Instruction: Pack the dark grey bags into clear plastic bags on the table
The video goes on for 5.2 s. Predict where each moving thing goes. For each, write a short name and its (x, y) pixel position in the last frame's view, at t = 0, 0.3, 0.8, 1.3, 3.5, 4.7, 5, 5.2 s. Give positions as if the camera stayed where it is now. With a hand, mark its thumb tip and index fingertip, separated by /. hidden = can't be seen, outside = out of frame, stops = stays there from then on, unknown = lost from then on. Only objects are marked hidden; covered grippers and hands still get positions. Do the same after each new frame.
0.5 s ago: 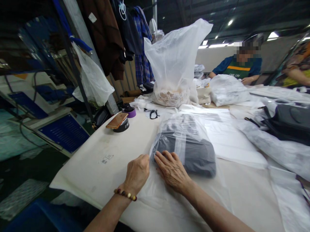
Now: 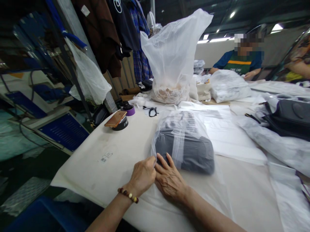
dark grey bag in clear plastic bag: (183, 148) (184, 150) (184, 151) (184, 152) (181, 147) (185, 154) (185, 162) (185, 163)
left hand: (150, 168)/(156, 166) (152, 179)/(159, 169) (154, 199)/(163, 190) (157, 231)/(166, 217) unknown
right hand: (154, 179)/(148, 171) (154, 220)/(148, 198) (167, 228)/(158, 226) (164, 195)/(156, 193) (164, 197)/(164, 185) (228, 185)/(231, 199) (227, 186)/(233, 205) (225, 181)/(227, 198)

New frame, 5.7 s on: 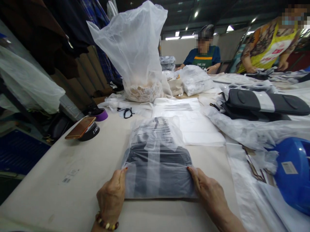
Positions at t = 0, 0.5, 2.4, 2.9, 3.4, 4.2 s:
right hand: (192, 173)/(190, 173) (190, 167)/(195, 178) outside outside outside (176, 160)/(183, 158)

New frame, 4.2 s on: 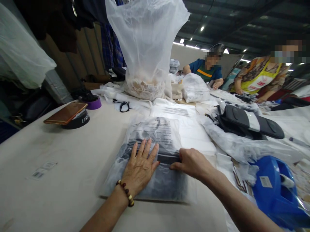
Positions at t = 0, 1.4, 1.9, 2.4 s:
dark grey bag in clear plastic bag: (151, 161) (157, 146) (158, 143) (154, 160)
right hand: (174, 164)/(182, 163) (163, 189)/(162, 171) (163, 186)/(161, 171) (158, 196)/(161, 172)

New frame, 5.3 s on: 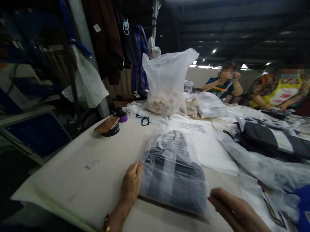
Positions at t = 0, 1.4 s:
left hand: (141, 164)/(143, 164) (146, 157)/(147, 165)
right hand: (213, 203)/(215, 211) (197, 166)/(197, 163)

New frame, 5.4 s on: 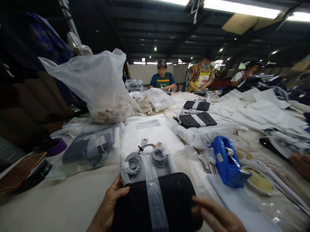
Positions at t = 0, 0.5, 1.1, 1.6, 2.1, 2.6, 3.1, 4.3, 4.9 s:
dark grey bag with coiled straps: (154, 193) (151, 200) (151, 198) (152, 191) (149, 199) (148, 201) (149, 203) (152, 202) (151, 195)
left hand: (131, 187)/(126, 169) (123, 192)/(120, 184) (131, 176)/(131, 169) (130, 173)/(130, 171) (133, 172)/(130, 175) (135, 170)/(132, 166) (133, 175)/(130, 177) (131, 177)/(124, 166) (151, 153)/(155, 153)
right hand: (198, 204)/(192, 191) (182, 201)/(180, 184) (163, 168)/(163, 159) (116, 166)/(119, 164) (122, 160)/(125, 158) (121, 161)/(124, 159) (123, 162)/(126, 160) (164, 171)/(160, 158) (163, 153)/(158, 153)

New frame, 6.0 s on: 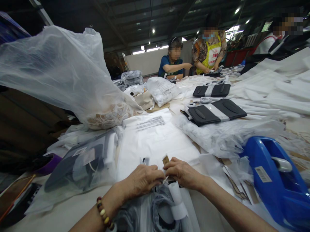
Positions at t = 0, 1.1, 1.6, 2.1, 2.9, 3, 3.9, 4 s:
dark grey bag with coiled straps: (148, 219) (153, 223) (147, 227) (145, 231) (162, 191) (163, 188) outside outside
small clear plastic wrapper: hidden hidden hidden hidden hidden (205, 141) (206, 207) (200, 215)
left hand: (158, 182)/(162, 182) (151, 186)/(156, 190) (142, 171)/(146, 163) (134, 189)/(137, 193) unknown
right hand: (168, 177)/(166, 181) (170, 182)/(166, 185) (174, 185)/(171, 187) (158, 171)/(157, 176) (175, 160)/(175, 159) (210, 146)/(204, 145) (211, 220)/(206, 219) outside/(193, 228)

